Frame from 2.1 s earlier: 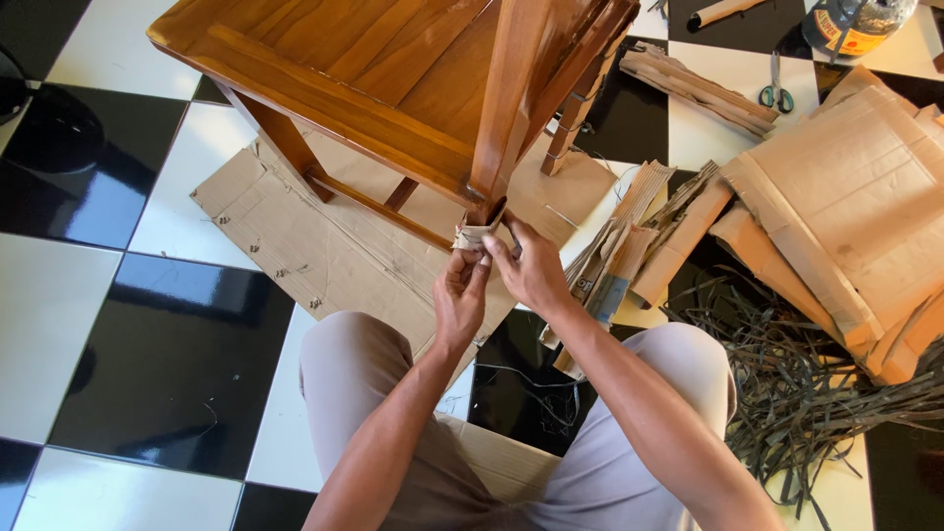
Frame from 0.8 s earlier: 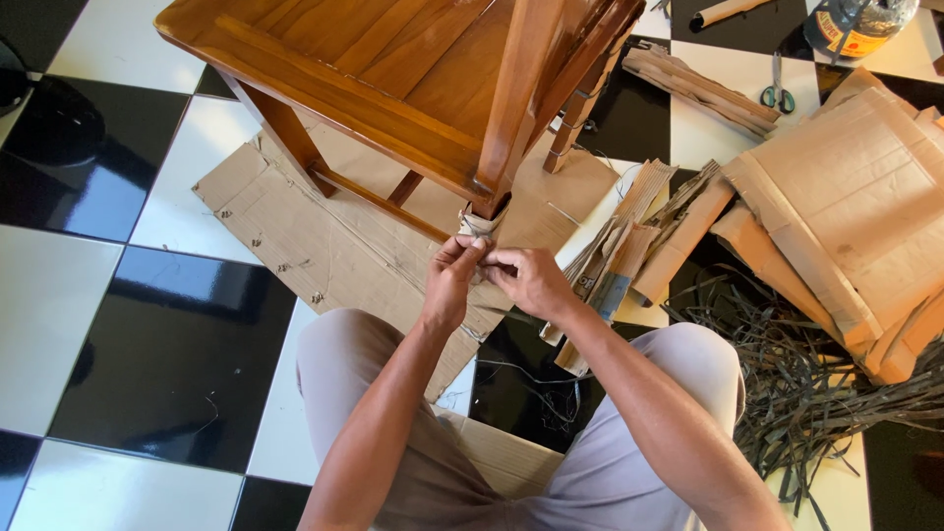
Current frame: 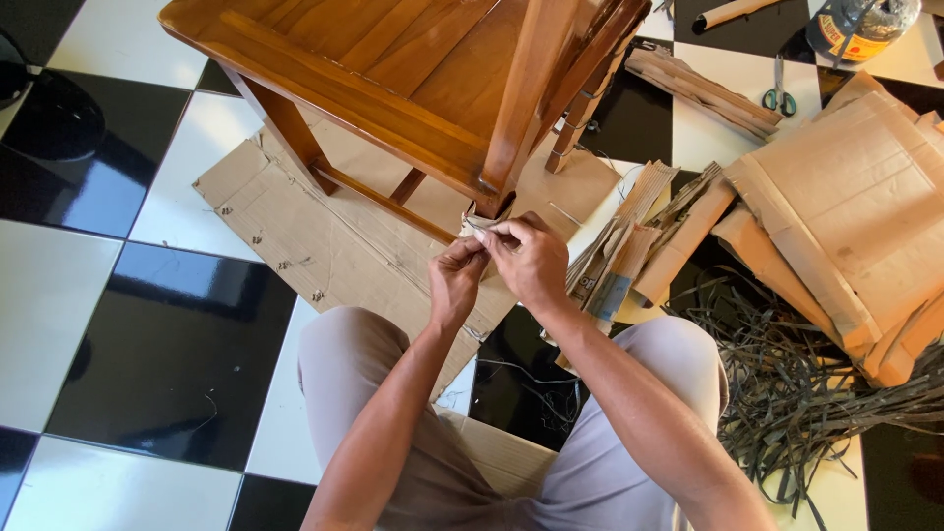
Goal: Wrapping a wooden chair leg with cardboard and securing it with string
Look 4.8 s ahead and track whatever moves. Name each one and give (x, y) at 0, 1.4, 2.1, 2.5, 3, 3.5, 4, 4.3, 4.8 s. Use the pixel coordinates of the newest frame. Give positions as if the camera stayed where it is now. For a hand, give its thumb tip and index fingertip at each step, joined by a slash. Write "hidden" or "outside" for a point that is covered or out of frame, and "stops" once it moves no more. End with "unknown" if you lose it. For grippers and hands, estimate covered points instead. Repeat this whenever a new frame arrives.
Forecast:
left hand: (492, 251)/(494, 240) (485, 239)/(480, 234) (486, 239)/(475, 231) (485, 255)/(486, 255) (445, 226)/(469, 236) (471, 232)/(475, 237) (480, 248)/(478, 231) (488, 256)/(481, 254) (478, 257)/(471, 264)
right hand: (486, 235)/(492, 233) (499, 262)/(495, 262) (490, 259)/(492, 242) (500, 249)/(486, 243) (489, 245)/(487, 244) (488, 247)/(486, 244) (492, 245)/(485, 243) (498, 249)/(488, 245) (505, 244)/(499, 239)

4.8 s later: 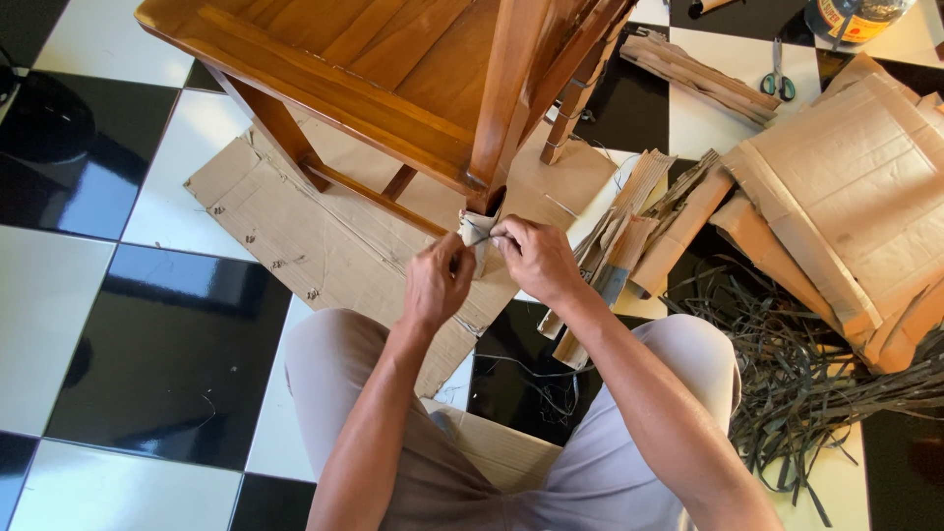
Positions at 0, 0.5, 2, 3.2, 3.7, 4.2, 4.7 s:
black plastic tie strip: (479, 239) (470, 225) (473, 229) (472, 222) (471, 221) (485, 226) (472, 224)
left hand: (472, 255)/(466, 262) (443, 228)/(437, 243) (467, 226)/(471, 239) (467, 232)/(467, 243) (467, 235)/(464, 236) (472, 235)/(468, 237) (452, 218)/(449, 223)
right hand: (500, 241)/(493, 237) (502, 234)/(495, 230) (479, 239)/(475, 237) (481, 242)/(471, 236) (476, 246)/(468, 236) (480, 248)/(469, 238) (494, 239)/(492, 236)

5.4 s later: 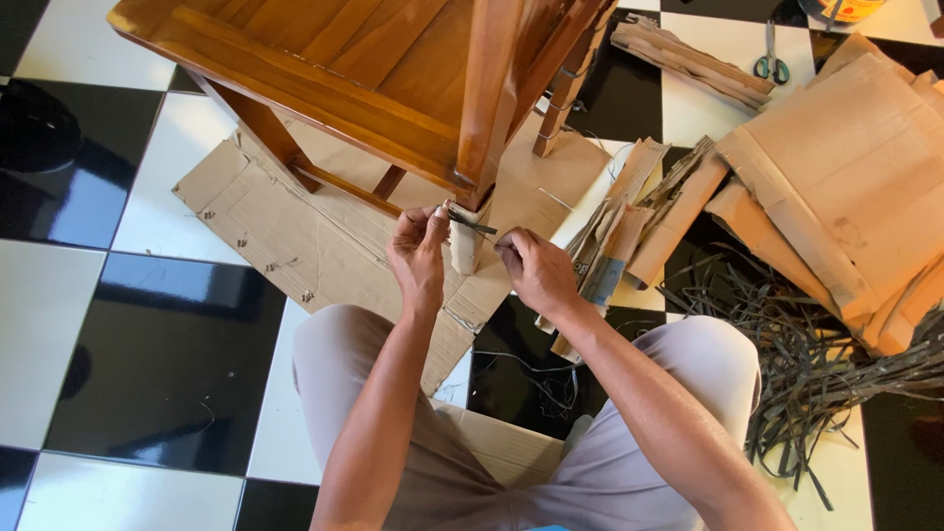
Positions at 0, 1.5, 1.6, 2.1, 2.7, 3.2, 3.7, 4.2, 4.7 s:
black plastic tie strip: (522, 363) (522, 363) (522, 363) (522, 363) (521, 320) (514, 273) (485, 184) (482, 175) (463, 216)
left hand: (443, 207)/(440, 213) (512, 306)/(514, 300) (509, 305)/(514, 300) (504, 305)/(512, 302) (502, 296)/(511, 295) (465, 256)/(471, 248) (454, 200)/(445, 177) (455, 194)/(451, 187) (448, 222)/(447, 226)
right hand: (500, 253)/(500, 247) (534, 366)/(526, 353) (532, 356)/(521, 350) (531, 368)/(517, 348) (514, 307)/(510, 299) (546, 266)/(544, 266) (505, 204)/(504, 200) (509, 199)/(507, 207) (513, 224)/(507, 223)

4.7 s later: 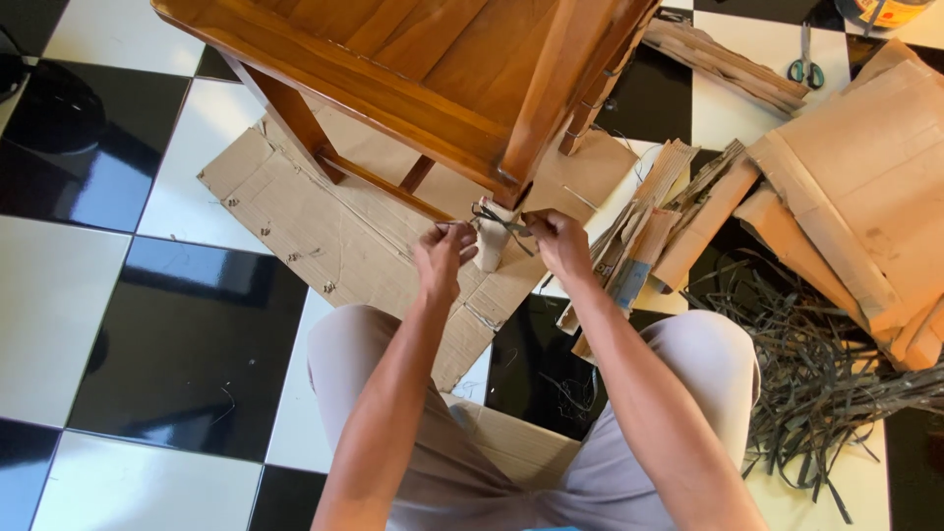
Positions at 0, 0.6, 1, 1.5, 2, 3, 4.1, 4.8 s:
black plastic tie strip: (494, 226) (496, 259) (491, 265) (485, 271) (496, 256) (485, 249) (484, 239) (489, 254)
left hand: (465, 223)/(463, 227) (485, 247)/(481, 251) (488, 252)/(484, 256) (493, 259)/(487, 263) (494, 264)/(490, 264) (480, 260)/(480, 257) (461, 234)/(486, 245) (479, 259)/(476, 267)
right hand: (531, 227)/(525, 225) (497, 269)/(491, 270) (492, 280)/(486, 287) (478, 294)/(478, 299) (503, 268)/(498, 259) (496, 260)/(485, 250) (497, 252)/(494, 247) (502, 263)/(494, 250)

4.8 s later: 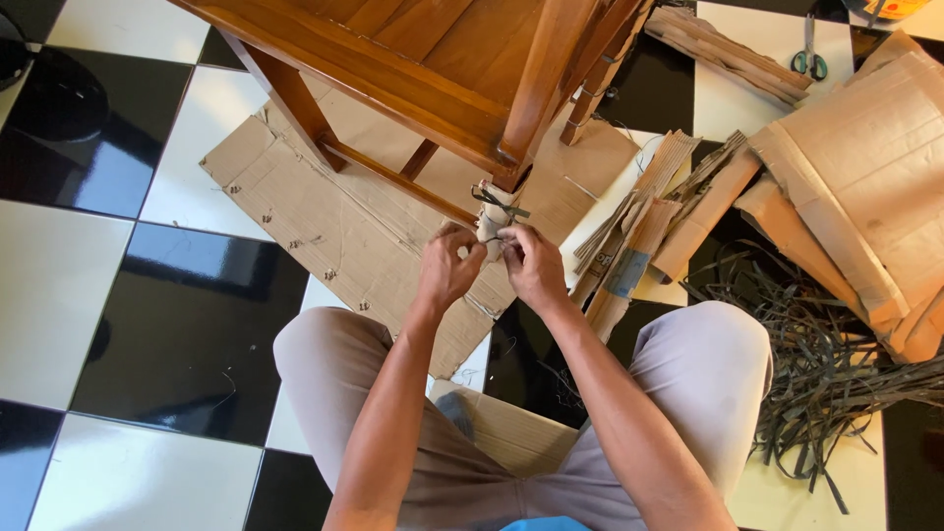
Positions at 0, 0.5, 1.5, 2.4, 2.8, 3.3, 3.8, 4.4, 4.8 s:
black plastic tie strip: (491, 240) (491, 223) (492, 242) (496, 226) (506, 220) (499, 227) stops
left hand: (481, 244)/(478, 253) (464, 226)/(463, 234) (491, 260)/(488, 267) (487, 228)/(485, 238) (487, 223)/(492, 232) (491, 223)/(494, 233) (485, 231)/(482, 230) (472, 209)/(475, 213) (477, 203)/(478, 207)
right hand: (504, 249)/(496, 235) (523, 237)/(518, 231) (496, 241)/(488, 228) (491, 237)/(491, 237) (497, 239)/(495, 235) (499, 239)/(494, 230) (492, 245)/(483, 232) (496, 245)/(496, 240) (500, 250)/(500, 246)

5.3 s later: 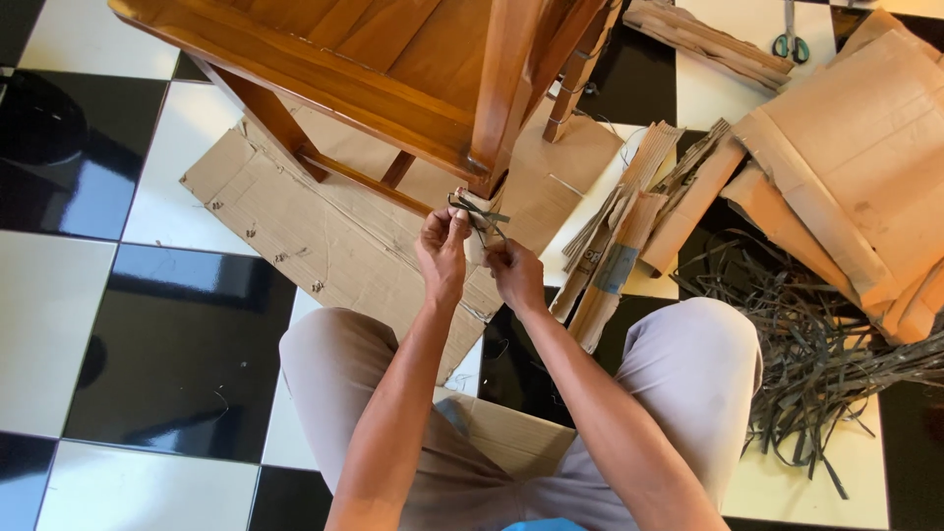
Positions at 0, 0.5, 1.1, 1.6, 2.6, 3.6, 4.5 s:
black plastic tie strip: hidden hidden (675, 338) (675, 338) (547, 289) (545, 206) (492, 222)
left hand: (464, 209)/(463, 213) (456, 226)/(468, 230) (553, 319)/(551, 315) (564, 350)/(561, 346) (547, 290)/(547, 293) (457, 220)/(454, 208) (455, 234)/(454, 231)
right hand: (487, 258)/(484, 257) (509, 283)/(505, 281) (578, 334)/(576, 332) (630, 360)/(642, 348) (547, 335)/(543, 332) (550, 224)/(550, 224) (511, 224)/(507, 222)

